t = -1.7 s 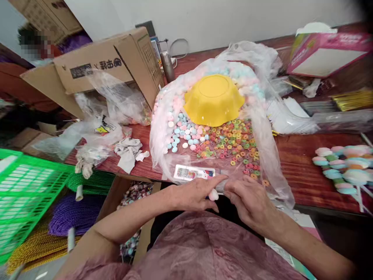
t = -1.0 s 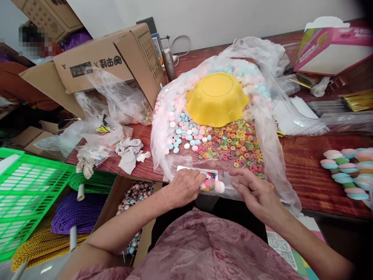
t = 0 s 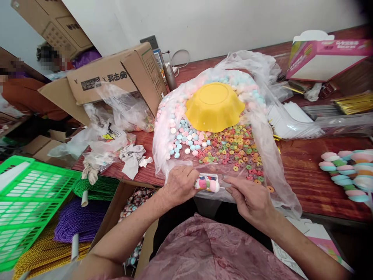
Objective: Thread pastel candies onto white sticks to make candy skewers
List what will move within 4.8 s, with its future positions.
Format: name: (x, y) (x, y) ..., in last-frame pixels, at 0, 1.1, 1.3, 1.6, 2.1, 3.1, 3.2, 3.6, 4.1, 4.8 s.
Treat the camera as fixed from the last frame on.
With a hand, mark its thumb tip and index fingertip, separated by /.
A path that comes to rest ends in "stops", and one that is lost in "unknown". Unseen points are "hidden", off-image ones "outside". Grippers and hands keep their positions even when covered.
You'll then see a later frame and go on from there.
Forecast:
pastel candy skewer: (207, 185) (205, 198) (208, 196) (206, 194) (205, 193) (204, 198) (207, 199) (226, 186) (227, 201) hidden
printed clear candy wrapper: (203, 184) (200, 196) (202, 194) (200, 191) (201, 192) (206, 195) (210, 196) (225, 187) (226, 205) hidden
left hand: (201, 181)/(195, 181) (203, 194)/(197, 191) (204, 195)/(198, 190) (202, 192)/(198, 186) (208, 198)/(200, 189) (214, 200)/(213, 201) (218, 193)/(216, 199) (225, 180)/(227, 179) (231, 189)/(228, 200) unknown
right hand: (233, 190)/(224, 183) (204, 190)/(207, 195) (209, 185)/(206, 190) (242, 208)/(234, 190) (245, 206)/(239, 207) (224, 188)/(225, 191) (225, 185)/(223, 188) (228, 184)/(226, 179) (234, 185)/(229, 188) (228, 199)/(230, 200)

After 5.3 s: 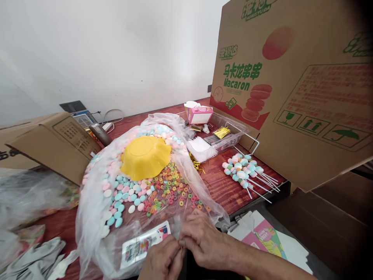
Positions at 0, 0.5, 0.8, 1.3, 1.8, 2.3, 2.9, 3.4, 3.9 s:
pastel candy skewer: hidden (165, 255) (154, 261) (160, 237) (158, 242) (159, 241) (156, 245) (162, 258) (156, 276)
printed clear candy wrapper: hidden (164, 260) (152, 268) (159, 241) (158, 245) (159, 242) (155, 248) (161, 262) outside
gold twist tie: hidden hidden hidden hidden hidden (158, 237) (153, 236) (161, 238) (159, 259)
left hand: (181, 247)/(185, 255) (171, 239)/(173, 251) (157, 241)/(161, 250) (159, 233)/(165, 244) (160, 237)/(166, 247) (158, 240)/(167, 247) (156, 236)/(160, 251) (164, 246)/(163, 266) (161, 271)/outside
right hand: (184, 241)/(185, 247) (204, 176)/(206, 180) (211, 170)/(212, 172) (160, 233)/(150, 239) (164, 236)/(154, 235) (165, 239)/(157, 242) (162, 244)/(159, 241) (165, 254)/(173, 252) (171, 256)/(165, 267)

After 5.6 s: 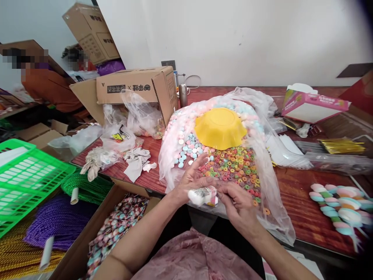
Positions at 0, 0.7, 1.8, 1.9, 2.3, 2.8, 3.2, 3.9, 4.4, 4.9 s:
right hand: (218, 193)/(216, 200) (209, 196)/(215, 203) (210, 195)/(211, 191) (211, 197)/(211, 191) (213, 198)/(211, 190) (218, 198)/(209, 193) (228, 199)/(225, 196) (223, 204)/(220, 202) (223, 203)/(220, 201) (219, 202)/(217, 200)

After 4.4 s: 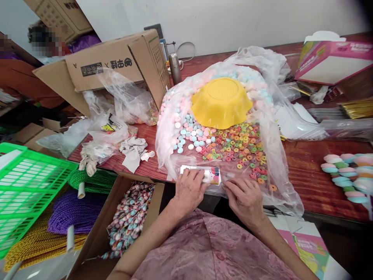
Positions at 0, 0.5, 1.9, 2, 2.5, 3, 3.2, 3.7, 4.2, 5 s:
printed clear candy wrapper: (209, 176) (210, 176) (220, 178) (217, 175) (217, 178) (216, 176) (217, 177) (213, 177) (214, 179) (218, 187)
pastel candy skewer: hidden hidden hidden hidden hidden hidden hidden hidden (266, 179) (242, 186)
left hand: (204, 182)/(205, 177) (204, 178)/(205, 179) (219, 180)/(216, 181) (216, 175)/(212, 177) (215, 179)/(216, 182) (211, 175)/(209, 179) (213, 174)/(211, 178) (209, 177)/(208, 181) (213, 178)/(212, 181) (215, 184)/(215, 184)
right hand: (227, 185)/(224, 184) (224, 185)/(221, 182) (218, 186)/(210, 183) (219, 185)/(211, 181) (230, 180)/(226, 184) outside/(357, 180) outside/(356, 182) unknown

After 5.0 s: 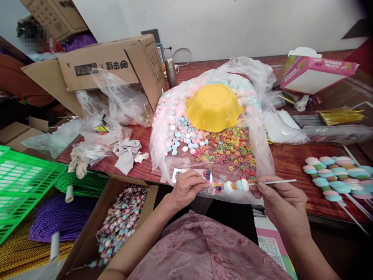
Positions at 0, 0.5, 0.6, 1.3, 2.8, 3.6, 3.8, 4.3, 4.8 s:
printed clear candy wrapper: (210, 188) (213, 186) (210, 185) (212, 189) (206, 193) (207, 178) (206, 181) (209, 189) (209, 202)
pastel candy skewer: (232, 187) (235, 185) (231, 185) (222, 186) (218, 191) (227, 179) (228, 182) (225, 184) (225, 197)
left hand: (207, 185)/(207, 186) (211, 189)/(211, 184) (215, 194)/(213, 179) (231, 214)/(216, 193) (227, 217)/(218, 199) (213, 190)/(207, 159) (211, 192)/(211, 176) (214, 205)/(206, 198) (213, 241)/(202, 208)
right hand: (262, 185)/(262, 182) (261, 185)/(260, 179) (262, 185)/(261, 181) (241, 177)/(240, 180) (238, 188)/(233, 189) (252, 183)/(256, 182) (258, 183)/(262, 183) (249, 175)/(253, 174) (252, 187)/(251, 185)

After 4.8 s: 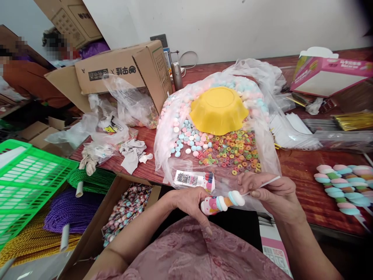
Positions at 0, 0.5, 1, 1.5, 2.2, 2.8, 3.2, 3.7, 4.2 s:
printed clear candy wrapper: (209, 205) (212, 201) (212, 195) (208, 198) (202, 193) (207, 192) (212, 191) (209, 198) (204, 204)
pastel candy skewer: (225, 201) (224, 198) (218, 193) (212, 197) (207, 194) (208, 192) (211, 191) (209, 195) (204, 203)
left hand: (211, 245)/(202, 212) (224, 229)/(207, 207) (224, 218)/(215, 206) (219, 223)/(211, 209) (217, 210)/(206, 200) (224, 211)/(215, 198) (213, 186)/(212, 193) (212, 182)/(218, 185) (214, 184)/(214, 195)
right hand: (253, 193)/(252, 191) (248, 191)/(251, 190) (235, 183)/(240, 185) (230, 192)/(231, 191) (223, 193)/(229, 196) (221, 185)/(220, 187) (220, 183)/(217, 186) (217, 184)/(214, 185) (225, 177)/(223, 173)

